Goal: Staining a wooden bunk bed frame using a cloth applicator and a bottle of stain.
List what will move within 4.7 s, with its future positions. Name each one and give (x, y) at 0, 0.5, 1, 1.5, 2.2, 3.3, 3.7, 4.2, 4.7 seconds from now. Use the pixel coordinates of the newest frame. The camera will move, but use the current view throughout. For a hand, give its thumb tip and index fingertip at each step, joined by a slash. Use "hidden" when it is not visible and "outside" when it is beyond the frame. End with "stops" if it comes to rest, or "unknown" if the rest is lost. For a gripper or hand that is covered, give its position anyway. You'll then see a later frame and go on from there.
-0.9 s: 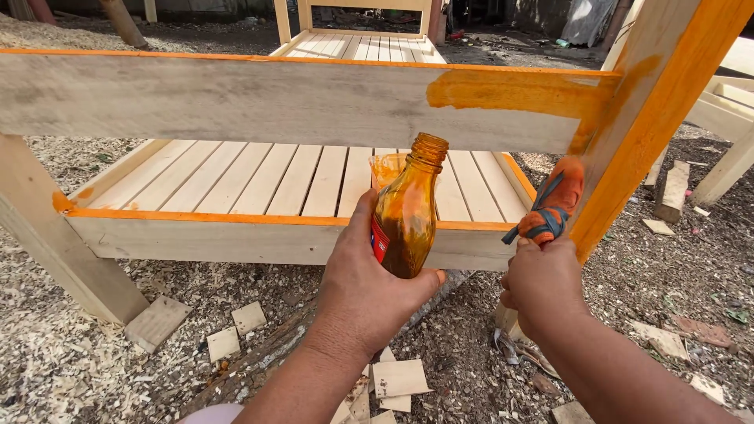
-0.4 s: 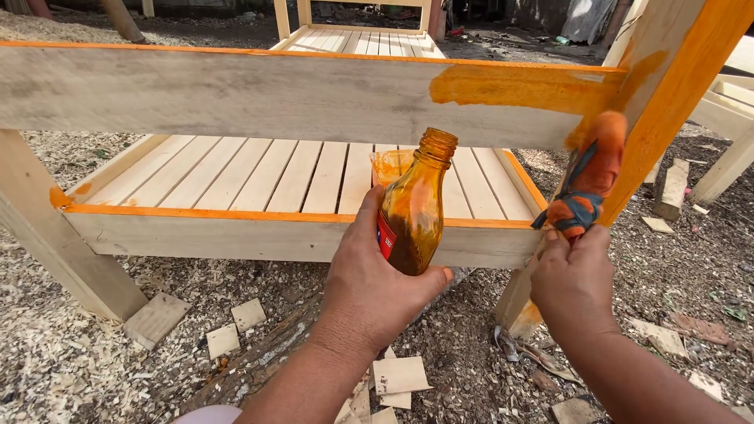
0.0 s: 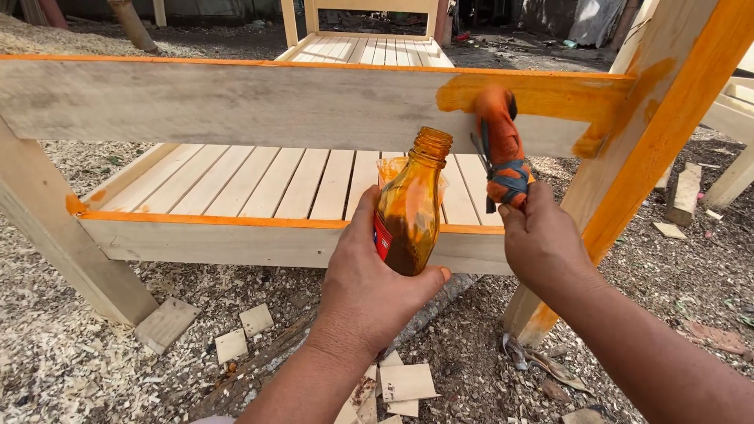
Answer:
amber glass stain bottle: (411, 206) (414, 203) (405, 197) (402, 196) (415, 194) (348, 195) (296, 186) (286, 177) (291, 178)
orange cloth applicator tied with blue band: (503, 147) (451, 168) (569, 173) (521, 181) (460, 193) (505, 155) (293, 101) (430, 117) (450, 117)
left hand: (450, 279)/(372, 184) (449, 276)/(373, 183) (441, 269)/(362, 180) (441, 267)/(361, 177) (448, 267)/(370, 181) (399, 262)/(309, 179) (338, 252)/(246, 176) (332, 241)/(238, 169) (339, 242)/(248, 168)
right hand: (516, 205)/(535, 202) (451, 224)/(472, 221) (537, 225)/(552, 232) (516, 236)/(530, 242) (464, 240)/(476, 241) (553, 193)/(546, 218) (345, 135)/(362, 164) (470, 137)/(478, 171) (490, 135)/(494, 169)

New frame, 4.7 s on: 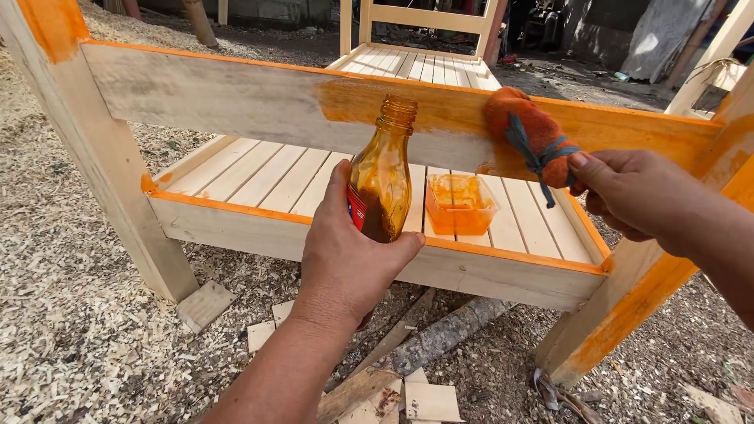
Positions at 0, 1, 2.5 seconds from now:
amber glass stain bottle: (382, 174) (367, 191) (397, 211)
orange cloth applicator tied with blue band: (530, 137) (583, 187) (472, 169)
left hand: (419, 241)/(340, 160) (406, 256)/(324, 177) (423, 273)/(352, 187)
right hand: (572, 159)/(568, 193) (623, 221)/(625, 235) (511, 193)/(513, 207)

